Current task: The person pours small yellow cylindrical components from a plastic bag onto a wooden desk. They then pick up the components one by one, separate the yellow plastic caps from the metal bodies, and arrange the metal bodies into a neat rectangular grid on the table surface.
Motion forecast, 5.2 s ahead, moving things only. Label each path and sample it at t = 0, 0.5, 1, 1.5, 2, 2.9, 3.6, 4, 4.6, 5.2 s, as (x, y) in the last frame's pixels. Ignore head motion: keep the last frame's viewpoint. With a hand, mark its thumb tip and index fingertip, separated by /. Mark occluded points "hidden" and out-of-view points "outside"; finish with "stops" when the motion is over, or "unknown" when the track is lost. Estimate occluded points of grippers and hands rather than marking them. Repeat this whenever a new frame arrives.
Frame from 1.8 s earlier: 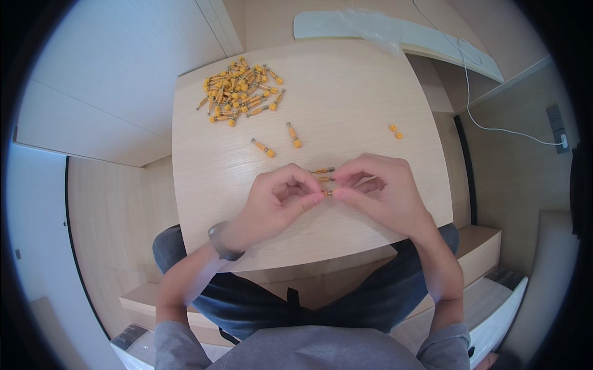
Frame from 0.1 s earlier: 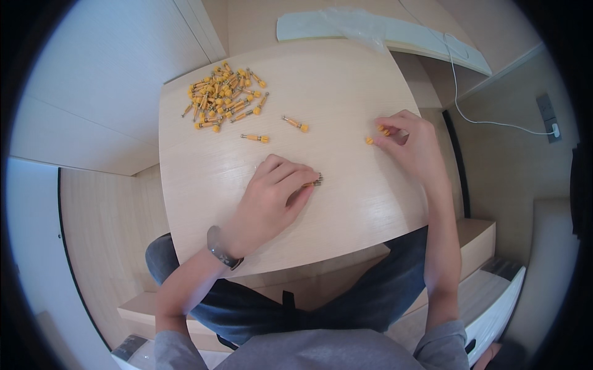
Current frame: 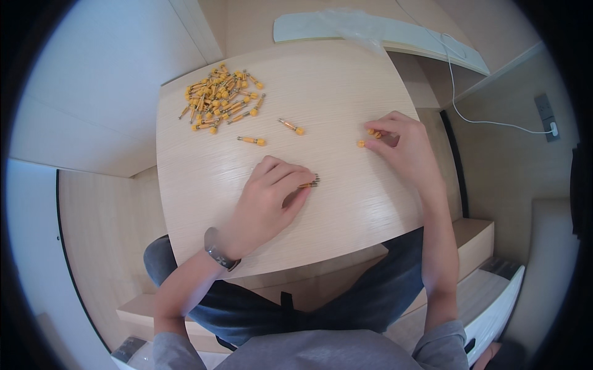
metal pin with yellow sleeve: (249, 140) (249, 140) (249, 140) (249, 140) (249, 141) (307, 186) (305, 185) (304, 195) (299, 159) (298, 170)
yellow plastic cap: (360, 143) (357, 145) (377, 142) hidden hidden (371, 134) (371, 134) (371, 134) (371, 134) hidden
yellow plastic cap: (261, 142) (261, 142) (261, 142) (261, 142) (261, 139) (321, 185) (318, 184) (354, 158) (388, 134) (379, 133)
yellow plastic cap: (372, 131) (366, 131) (360, 130) stops
yellow plastic cap: (378, 135) (373, 134) (367, 134) stops
left hand: (304, 190)/(310, 179) (303, 190)/(310, 179) (303, 191)/(309, 180) (302, 192)/(309, 180) (244, 146)/(246, 134) (301, 192)/(303, 183) (303, 184)/(307, 187) (301, 188)/(304, 210) (299, 163)/(298, 158) (305, 191)/(302, 170)
right hand: (371, 143)/(371, 126) (362, 150)/(360, 140) (369, 140)/(366, 123) (369, 135)/(367, 121) (359, 142)/(359, 127) (319, 187)/(316, 174) (326, 187)/(318, 182) (337, 193)/(329, 187) (390, 138)/(386, 130) (367, 139)/(371, 122)

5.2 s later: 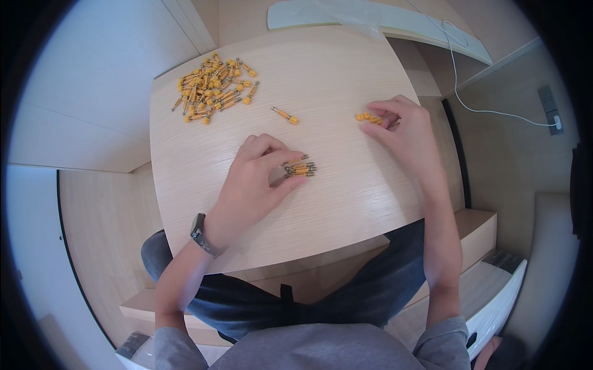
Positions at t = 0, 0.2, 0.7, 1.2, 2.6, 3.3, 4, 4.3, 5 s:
metal pin with yellow sleeve: (283, 114) (283, 114) (283, 114) (283, 114) (283, 114) (283, 114) (283, 114) (283, 114) (293, 132)
yellow plastic cap: (379, 120) (377, 119) (372, 116) (367, 113) stops
yellow plastic cap: (294, 120) (294, 120) (294, 120) (294, 120) (294, 120) (294, 120) (295, 121) (293, 115) (307, 130)
yellow plastic cap: (359, 117) (357, 115) (350, 115) stops
yellow plastic cap: (367, 116) (363, 114) (357, 114) stops
left hand: (301, 181)/(299, 158) (302, 178)/(299, 159) (303, 177)/(300, 159) (286, 180)/(286, 155) (278, 168)/(282, 159) (277, 179)/(280, 172) (273, 164)/(273, 160) (270, 147)/(274, 132) (287, 134)/(288, 129)
right hand: (367, 126)/(371, 108) (361, 123)/(363, 109) (353, 121)/(351, 110) (336, 164)/(336, 156) (321, 171)/(320, 167) (321, 175)/(320, 170) (306, 123)/(311, 114) (304, 122)/(307, 115) (306, 133)/(306, 127)

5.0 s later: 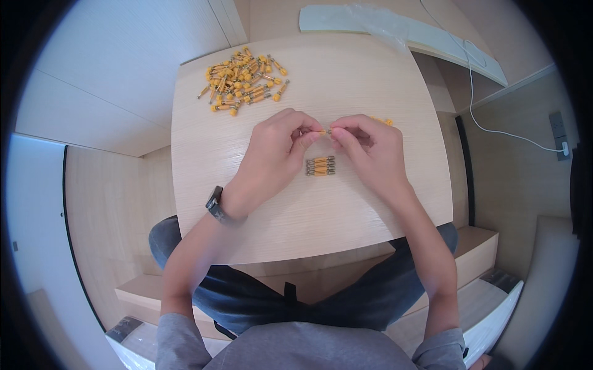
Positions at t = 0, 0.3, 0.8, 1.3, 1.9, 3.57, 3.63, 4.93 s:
metal pin with yellow sleeve: (320, 132) (325, 145) (327, 150) (325, 154) (320, 148) (322, 155) stops
yellow plastic cap: (333, 132) (339, 144) (343, 150) hidden hidden (395, 124) (394, 123) hidden
left hand: (313, 134)/(315, 129) (317, 145)/(315, 144) (321, 150)/(318, 150) (319, 151)/(321, 158) (318, 152)/(317, 149) (313, 153)/(316, 150) (310, 153)/(315, 148) (266, 127)/(266, 112)
right hand: (332, 135)/(332, 129) (337, 150)/(336, 143) (339, 151)/(339, 145) (367, 141)/(365, 135) (405, 129)/(403, 124) (387, 128)/(389, 112) (388, 128)/(390, 112) (364, 143)/(365, 135)

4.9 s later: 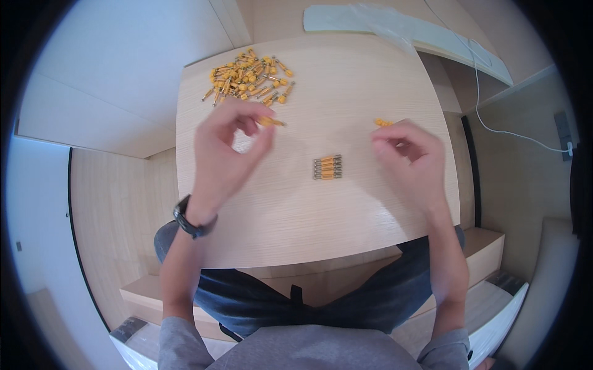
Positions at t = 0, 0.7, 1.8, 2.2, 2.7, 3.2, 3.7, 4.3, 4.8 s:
metal pin with yellow sleeve: (272, 122) (331, 176) (321, 159) (328, 143) (328, 151) stops
metal pin with yellow cap: hidden hidden hidden hidden hidden hidden hidden (286, 93) (303, 95)
yellow plastic cap: (262, 120) (349, 174) (391, 138) (406, 123) (411, 127) (413, 129) (404, 127) stops
left hand: (271, 130)/(271, 114) (330, 183)/(333, 170) (309, 139)/(300, 192) (324, 148)/(326, 142) (318, 151)/(323, 146) (319, 153)/(322, 150) (313, 150)/(318, 145) (267, 112)/(259, 103) (264, 110)/(258, 103)
right hand: (371, 145)/(372, 137) (341, 176)/(335, 179) (360, 168)/(353, 166) (400, 127)/(401, 112) (425, 111)/(424, 103) (414, 130)/(412, 122) (408, 125)/(407, 115) (415, 117)/(414, 110) (411, 122)/(408, 113)

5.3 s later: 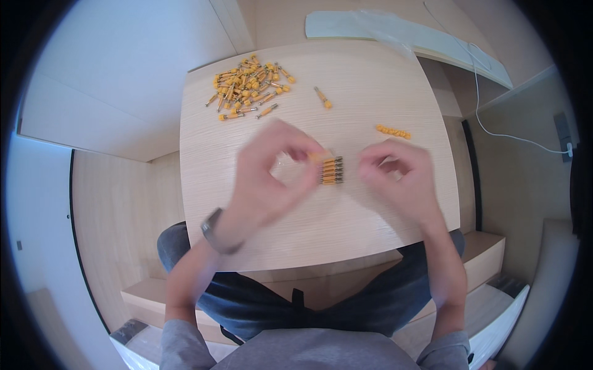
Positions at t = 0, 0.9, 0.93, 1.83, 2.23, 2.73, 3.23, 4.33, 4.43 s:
metal pin with yellow sleeve: (329, 160) (329, 160) (329, 160) (329, 160) (329, 160) (329, 160) (329, 158) (324, 141) (324, 137)
metal pin with yellow sleeve: (322, 156) (336, 179) (336, 179) (330, 186) (330, 192) (331, 193) (327, 186) (324, 167) (323, 163)
yellow plastic cap: (288, 129) (352, 178) (350, 177) hidden hidden hidden hidden hidden (422, 130)
left hand: (316, 163)/(318, 148) (328, 182)/(326, 175) (328, 182)/(325, 175) (329, 181)/(328, 186) (328, 189)/(322, 210) (329, 198)/(329, 191) (326, 194)/(328, 187) (323, 170)/(331, 158) (324, 167)/(331, 156)
right hand: (356, 170)/(360, 160) (342, 182)/(337, 169) (343, 181)/(337, 169) (349, 192)/(345, 182) (376, 178)/(370, 175) (398, 148)/(399, 139) (414, 127)/(412, 113) (427, 130)/(425, 122) (426, 133)/(424, 124)

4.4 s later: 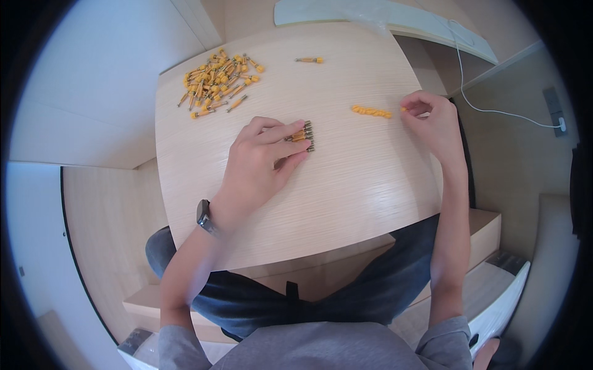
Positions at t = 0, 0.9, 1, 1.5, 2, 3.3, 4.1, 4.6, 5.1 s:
yellow plastic cap: (403, 109) (393, 117) (393, 117) (393, 117) (393, 117) (393, 117) (393, 117) (373, 102) hidden
yellow plastic cap: (356, 108) (356, 108) (356, 108) (356, 90) (356, 75) stops
yellow plastic cap: (362, 111) (362, 111) (362, 111) (362, 111) (362, 111) (362, 111) (362, 111) (357, 80) (358, 80)
right hand: (408, 112)/(404, 103) (376, 127)/(381, 106) (370, 123)/(377, 99) (357, 105)/(349, 90) (362, 81)/(368, 61) (367, 91)/(370, 81) (392, 60)/(386, 45) (391, 47)/(367, 42) (344, 79)/(358, 49)

